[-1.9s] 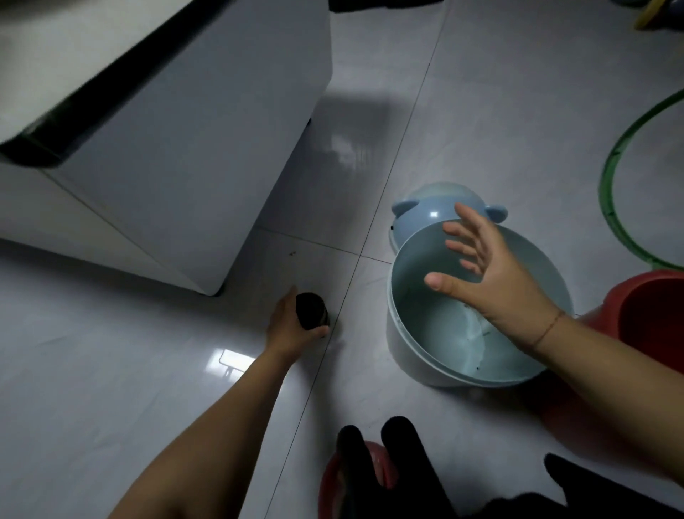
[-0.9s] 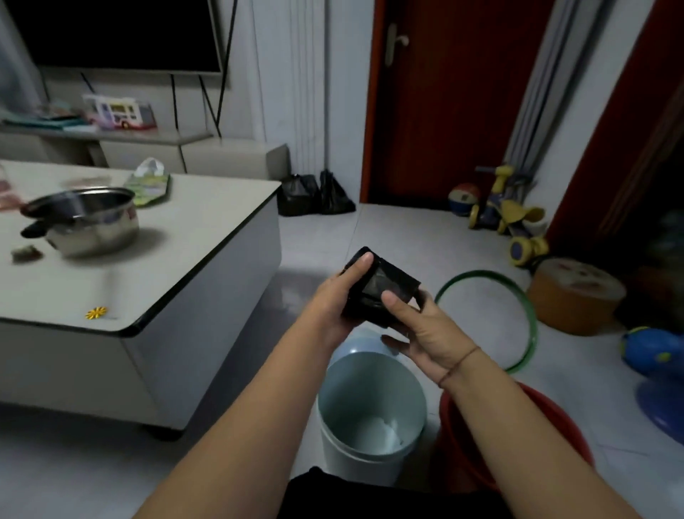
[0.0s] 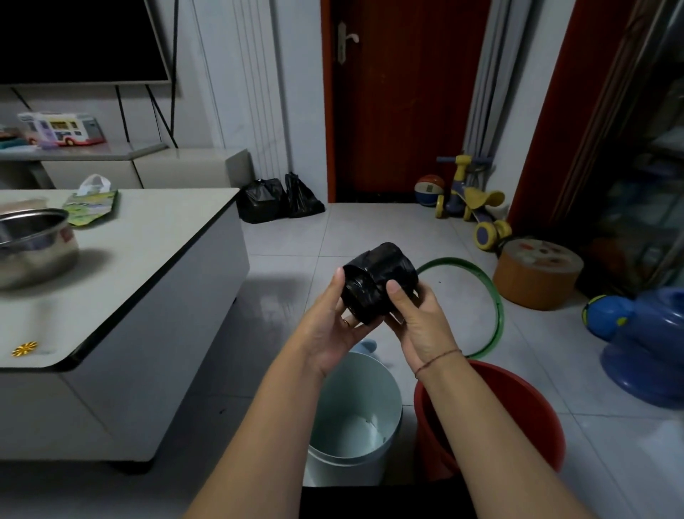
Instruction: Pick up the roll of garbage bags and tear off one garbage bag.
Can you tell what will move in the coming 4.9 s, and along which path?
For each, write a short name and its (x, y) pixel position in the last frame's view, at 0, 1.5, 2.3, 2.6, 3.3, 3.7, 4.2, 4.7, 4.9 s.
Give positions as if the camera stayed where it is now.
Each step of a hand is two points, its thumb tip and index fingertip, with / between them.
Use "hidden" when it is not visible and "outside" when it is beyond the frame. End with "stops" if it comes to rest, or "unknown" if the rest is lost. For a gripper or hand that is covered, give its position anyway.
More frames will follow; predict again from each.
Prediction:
roll of black garbage bags: (377, 281) (394, 285) (356, 298) (362, 295) (359, 303) (361, 307) (363, 308) (352, 313) (355, 317)
left hand: (349, 270)/(368, 278) (393, 283)/(380, 273) (339, 267)/(376, 278) (366, 275)/(375, 283) (364, 277)/(365, 283) (342, 268)/(377, 283) (345, 271)/(375, 291) (347, 273)/(369, 283) (368, 281)/(372, 287)
right hand: (386, 284)/(394, 271) (399, 275)/(392, 283) (417, 275)/(423, 308) (379, 268)/(360, 285) (387, 273)/(355, 292) (407, 276)/(393, 294) (388, 276)/(382, 287) (432, 277)/(419, 286) (382, 269)/(364, 273)

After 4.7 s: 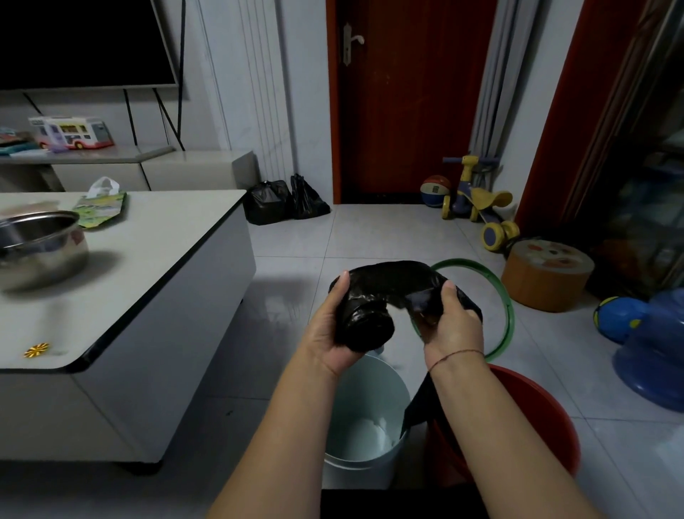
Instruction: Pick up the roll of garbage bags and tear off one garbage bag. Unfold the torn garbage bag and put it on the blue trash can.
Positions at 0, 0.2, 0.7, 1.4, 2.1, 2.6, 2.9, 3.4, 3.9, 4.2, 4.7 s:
roll of black garbage bags: (363, 315) (368, 319) (371, 319) (374, 324) (359, 320) (360, 324) (367, 327) (363, 341) (333, 351) (340, 353) (384, 309)
black garbage bag: hidden hidden hidden hidden (391, 371) (543, 277) (571, 306) (452, 446) (444, 445) stops
left hand: (358, 275)/(380, 284) (379, 282)/(382, 289) (374, 273)/(379, 288) (387, 280)/(400, 301) (373, 276)/(386, 306) (364, 279)/(380, 306) (371, 283)/(386, 306) (374, 301)/(381, 325) (344, 312)/(352, 334) (354, 313)/(363, 338) (378, 260)/(388, 287)
right hand: (443, 278)/(429, 287) (394, 270)/(374, 274) (389, 275)/(382, 285) (388, 278)/(383, 282) (406, 273)/(413, 288) (535, 138)/(522, 149) (531, 191)/(518, 191) (435, 438)/(425, 421) (384, 470)/(371, 462) (392, 433)/(376, 426) (382, 280)/(391, 284)

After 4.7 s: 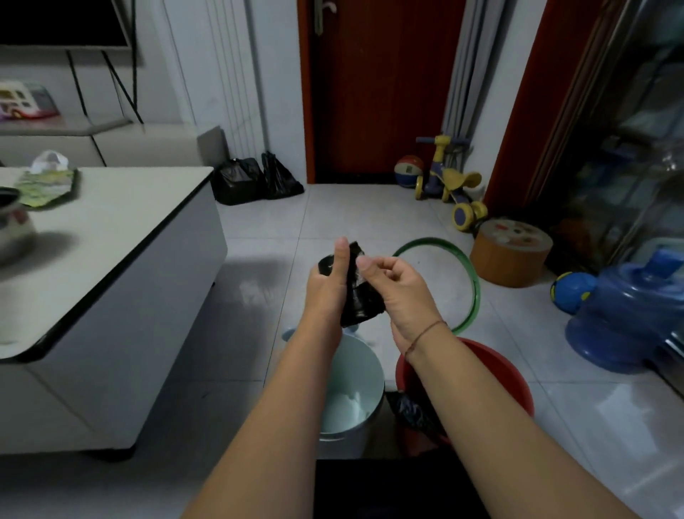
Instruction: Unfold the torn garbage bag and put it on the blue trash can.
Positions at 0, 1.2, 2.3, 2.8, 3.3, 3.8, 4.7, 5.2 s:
roll of black garbage bags: (357, 287) (339, 281) (317, 280) (335, 284) (323, 282) (330, 292) (338, 299) (331, 303)
left hand: (350, 238)/(361, 265) (334, 250)/(356, 262) (293, 247)/(338, 260) (327, 249)/(358, 264) (309, 247)/(338, 258) (304, 245)/(351, 259) (349, 259)/(367, 278) (346, 264)/(365, 284)
right hand: (354, 258)/(364, 262) (375, 248)/(355, 255) (422, 252)/(413, 268) (353, 258)/(347, 271) (389, 241)/(360, 256) (383, 254)/(377, 273) (356, 261)/(357, 265) (361, 269)/(366, 277)

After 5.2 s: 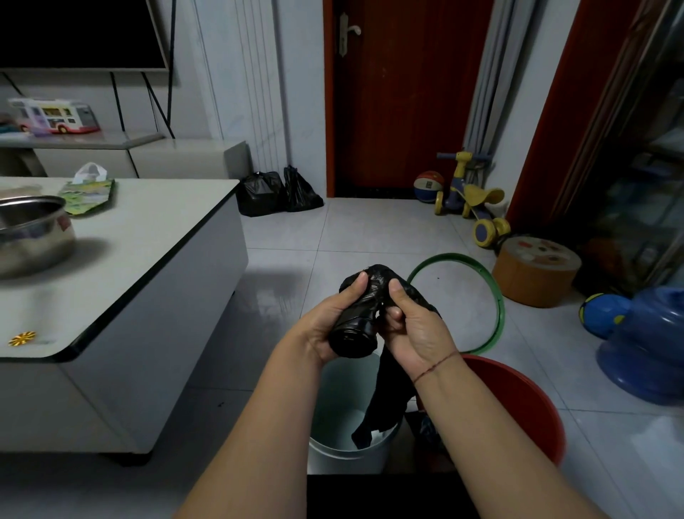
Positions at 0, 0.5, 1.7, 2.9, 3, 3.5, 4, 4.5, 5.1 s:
roll of black garbage bags: (358, 317) (364, 323) (351, 308) (253, 437) (254, 439) (256, 449) hidden hidden hidden
black garbage bag: hidden hidden (386, 366) (335, 372) (336, 374) (333, 356) (364, 233) (371, 327) (361, 319)
left hand: (370, 277)/(389, 299) (379, 280)/(392, 307) (358, 263)/(376, 290) (266, 446)/(251, 427) (269, 450)/(252, 429) (304, 387)/(277, 357) (348, 356)/(330, 326) (350, 314)/(356, 324) (358, 233)/(362, 254)
right hand: (386, 283)/(391, 292) (386, 276)/(381, 277) (396, 268)/(399, 277) (322, 367)/(318, 361) (321, 365)/(318, 360) (333, 296)/(326, 305) (386, 46)/(368, 84) (381, 257)/(372, 267) (359, 261)/(358, 266)

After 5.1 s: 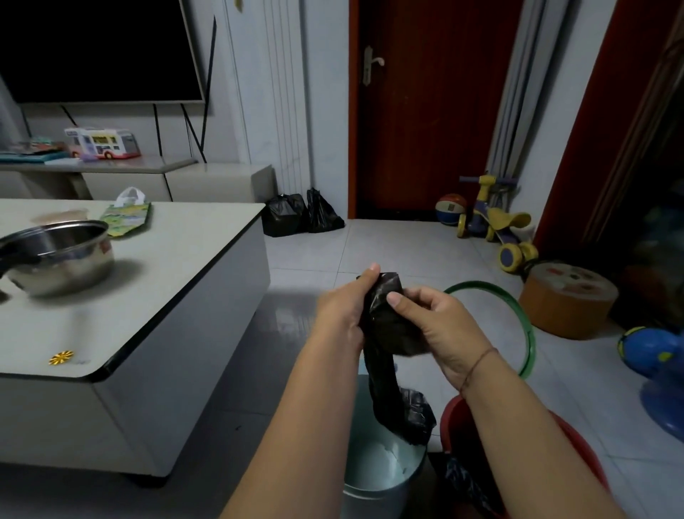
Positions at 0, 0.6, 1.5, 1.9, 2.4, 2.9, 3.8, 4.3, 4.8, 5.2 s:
black garbage bag: (385, 353) (414, 338) (390, 377) (395, 378) (414, 370) (401, 364) (398, 362) (415, 362) (401, 358) (407, 367)
left hand: (383, 264)/(386, 284) (406, 312)/(408, 305) (376, 264)/(385, 284) (391, 284)/(398, 290) (411, 292)/(412, 303) (384, 282)/(397, 293) (388, 273)/(398, 283) (403, 295)/(399, 289) (365, 272)/(381, 286) (387, 293)/(389, 299)
right hand: (385, 294)/(383, 298) (429, 271)/(429, 272) (392, 315)/(386, 318) (397, 299)/(399, 304) (416, 289)/(419, 301) (401, 307)/(398, 306) (412, 290)/(411, 292) (435, 282)/(421, 281) (439, 277)/(430, 280) (442, 277)/(451, 280)

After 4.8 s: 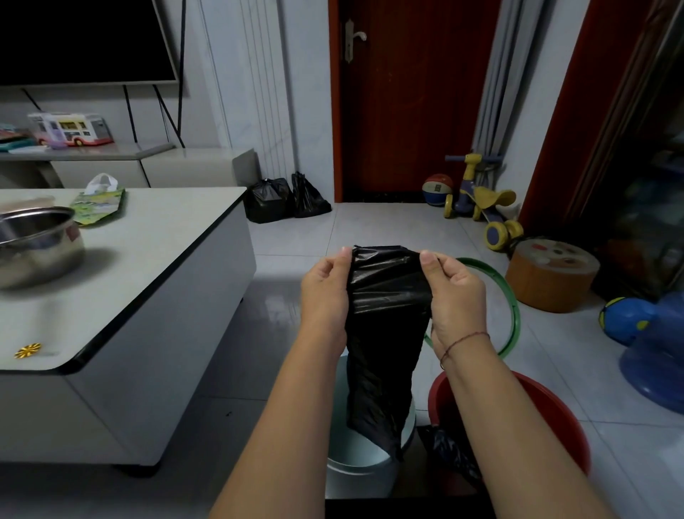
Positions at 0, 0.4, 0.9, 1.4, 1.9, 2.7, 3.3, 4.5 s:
black garbage bag: (385, 334) (391, 343) (376, 358) (391, 373) (367, 312) (380, 317) (384, 353) (369, 358)
left hand: (346, 248)/(364, 263) (368, 268)/(372, 276) (382, 271)/(391, 284) (376, 266)/(394, 278) (345, 258)/(361, 262) (286, 246)/(291, 268) (371, 288)/(376, 298) (374, 270)/(388, 289)
right hand: (422, 250)/(412, 254) (425, 250)/(434, 253) (373, 282)/(370, 279) (388, 271)/(380, 280) (425, 244)/(408, 258) (469, 246)/(433, 276) (433, 244)/(409, 282) (374, 279)/(370, 281)

